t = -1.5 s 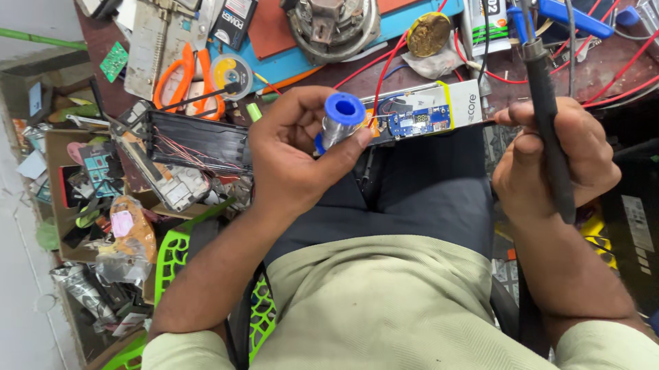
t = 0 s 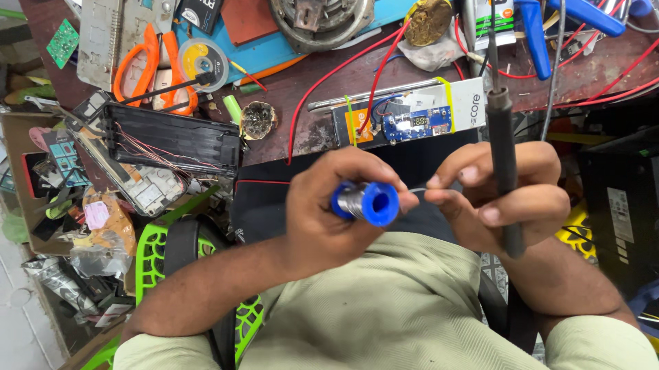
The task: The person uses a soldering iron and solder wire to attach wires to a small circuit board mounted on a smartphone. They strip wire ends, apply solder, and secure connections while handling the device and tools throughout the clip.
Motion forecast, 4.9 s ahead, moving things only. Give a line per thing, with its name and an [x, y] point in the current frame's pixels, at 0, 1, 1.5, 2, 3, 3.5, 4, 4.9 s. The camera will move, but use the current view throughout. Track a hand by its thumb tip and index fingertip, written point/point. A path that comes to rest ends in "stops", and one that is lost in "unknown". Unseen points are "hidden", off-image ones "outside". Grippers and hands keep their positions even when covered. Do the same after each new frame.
blue spool of solder wire: [364, 202] [357, 164] [360, 168] [364, 167] [364, 164] [369, 164] [373, 164] [285, 87]
black-handled soldering iron: [502, 144] [525, 121] [504, 164] [497, 166] [495, 171] [494, 171] [495, 170] [521, 160]
left hand: [409, 205]/[387, 175] [371, 142]/[362, 133] [382, 143]/[367, 139] [384, 141]/[372, 137] [384, 137]/[369, 132] [384, 140]/[376, 133] [388, 138]/[378, 132] [301, 90]/[284, 51]
right hand: [435, 188]/[496, 195] [597, 141]/[568, 113] [516, 185]/[522, 134] [499, 188]/[498, 138] [493, 187]/[492, 140] [495, 190]/[495, 141] [498, 192]/[501, 141] [583, 177]/[570, 138]

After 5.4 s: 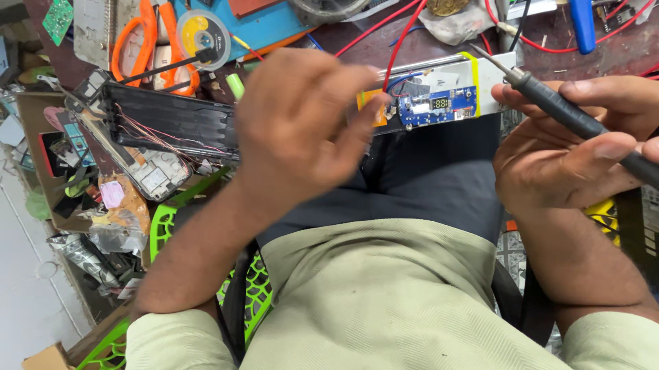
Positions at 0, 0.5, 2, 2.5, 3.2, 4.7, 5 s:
black-handled soldering iron: [571, 115] [573, 120] [534, 165] [536, 162] [532, 156] [544, 164] [540, 167]
left hand: [372, 86]/[360, 69] [394, 81]/[397, 70] [393, 86]/[397, 81] [394, 86]/[400, 85] [391, 89]/[398, 85] [392, 86]/[398, 82] [394, 84]/[399, 81]
right hand: [618, 151]/outside [606, 147]/outside [497, 136]/[557, 136] [497, 138]/[557, 135] [499, 139]/[583, 137] [511, 153]/[585, 141] [506, 151]/[563, 138]

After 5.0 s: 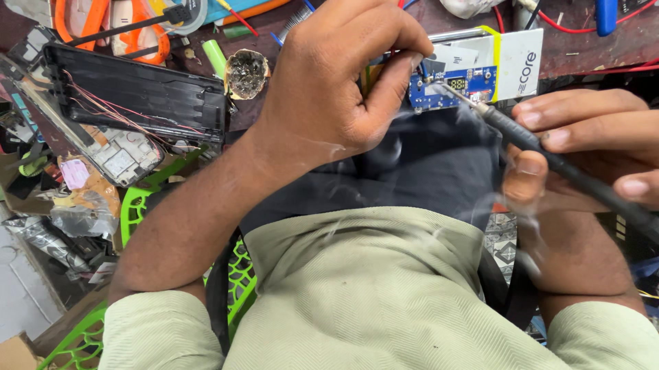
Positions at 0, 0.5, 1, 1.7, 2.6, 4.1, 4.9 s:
black-handled soldering iron: [551, 156] [541, 156] [561, 156] [635, 94] [556, 67] [614, 83] [613, 78]
left hand: [402, 58]/[410, 55] [398, 58]/[407, 56] [400, 60]/[406, 59] [400, 61]/[412, 50] outside [445, 51]/[457, 42] [447, 49]/[459, 45]
right hand: [516, 138]/[576, 126] [500, 128]/[571, 128] [528, 146]/[602, 140] [598, 106]/[617, 82] [510, 69]/[546, 61] [579, 98]/[648, 57] [642, 89]/[611, 72]

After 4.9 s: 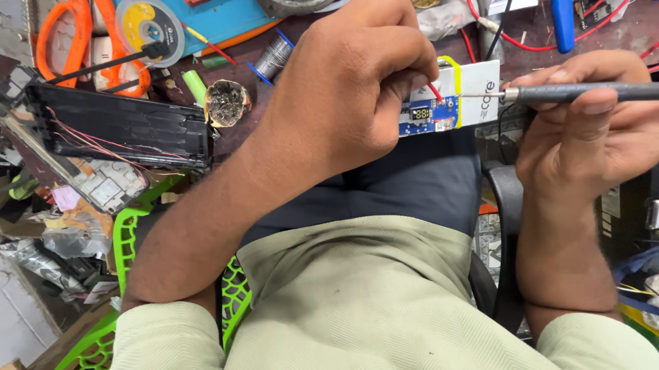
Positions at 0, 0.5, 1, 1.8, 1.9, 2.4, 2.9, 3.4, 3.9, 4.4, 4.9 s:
black-handled soldering iron: [571, 94] [571, 105] [564, 106] [558, 102] [558, 103] [557, 102] [558, 103] [564, 103] [559, 103] [577, 98] [582, 95]
left hand: [411, 76]/[421, 73] [404, 78]/[422, 71] [402, 80]/[425, 71] [403, 79]/[421, 73] [409, 82]/[421, 73] [419, 82]/[422, 72] [420, 87]/[423, 72] stops
right hand: [596, 105]/[571, 87] [591, 108]/[564, 94] [573, 115]/[559, 91] [555, 95]/[554, 92] [552, 93]/[551, 96] [554, 95]/[566, 82] [554, 97]/[557, 100] [574, 90]/[567, 91] [569, 95]/[571, 91] [590, 100]/[596, 83] [599, 103]/[607, 80]

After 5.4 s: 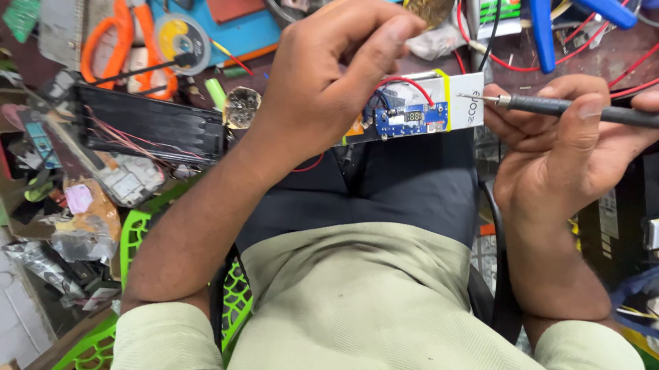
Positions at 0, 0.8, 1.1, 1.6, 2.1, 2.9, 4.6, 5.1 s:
black-handled soldering iron: [573, 109] [585, 97] [585, 100] [585, 102] [580, 104] [611, 105] hidden hidden
smartphone, box and wired circuit board bundled with rubber bands: [411, 107] [411, 107] [411, 107] [408, 105] [409, 103] [410, 105] [404, 112] [407, 127]
left hand: [402, 45]/[404, 40] [371, 73]/[381, 56] [368, 76]/[378, 55] [402, 146]/[388, 67] [403, 139]/[388, 78] [397, 140]/[397, 84] [354, 143]/[363, 74] [351, 139]/[375, 118]
right hand: [583, 118]/[622, 97] [578, 92]/[620, 77] [583, 95]/[620, 82] [587, 97]/[620, 84] [589, 101]/[619, 88] [613, 97]/[629, 91] outside [490, 100]/[464, 74]

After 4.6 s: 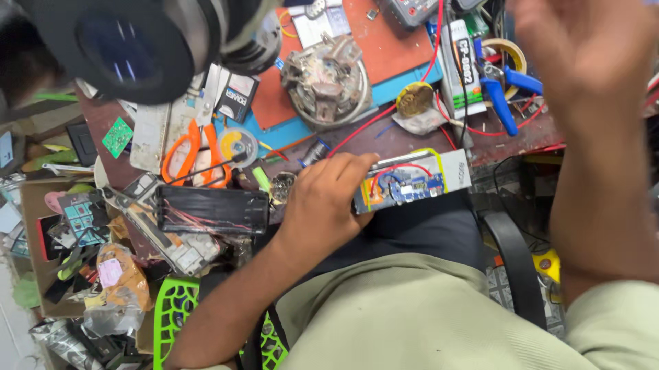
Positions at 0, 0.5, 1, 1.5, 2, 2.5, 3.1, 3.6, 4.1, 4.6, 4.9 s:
smartphone, box and wired circuit board bundled with rubber bands: [410, 180] [410, 185] [398, 207] [405, 209] [407, 204] [414, 170] [406, 202] [424, 201] [447, 190] [452, 201] [452, 203]
left hand: [372, 204]/[374, 154] [370, 203]/[389, 187] [372, 220]/[377, 222] [377, 226]/[384, 229] [376, 213]/[386, 219] [359, 184]/[362, 149] [375, 202]/[378, 166] [377, 215]/[381, 158] [427, 296]/[366, 177] [406, 264]/[385, 174] [397, 246]/[384, 179]
right hand: [531, 42]/[550, 5] [475, 159]/[451, 138] [440, 218]/[447, 158] [443, 222]/[451, 162] [436, 204]/[433, 164] [462, 183]/[448, 152] [437, 228]/[427, 161] [469, 200]/[431, 161] [497, 188]/[459, 207] [506, 184]/[497, 209] [508, 186]/[492, 208]

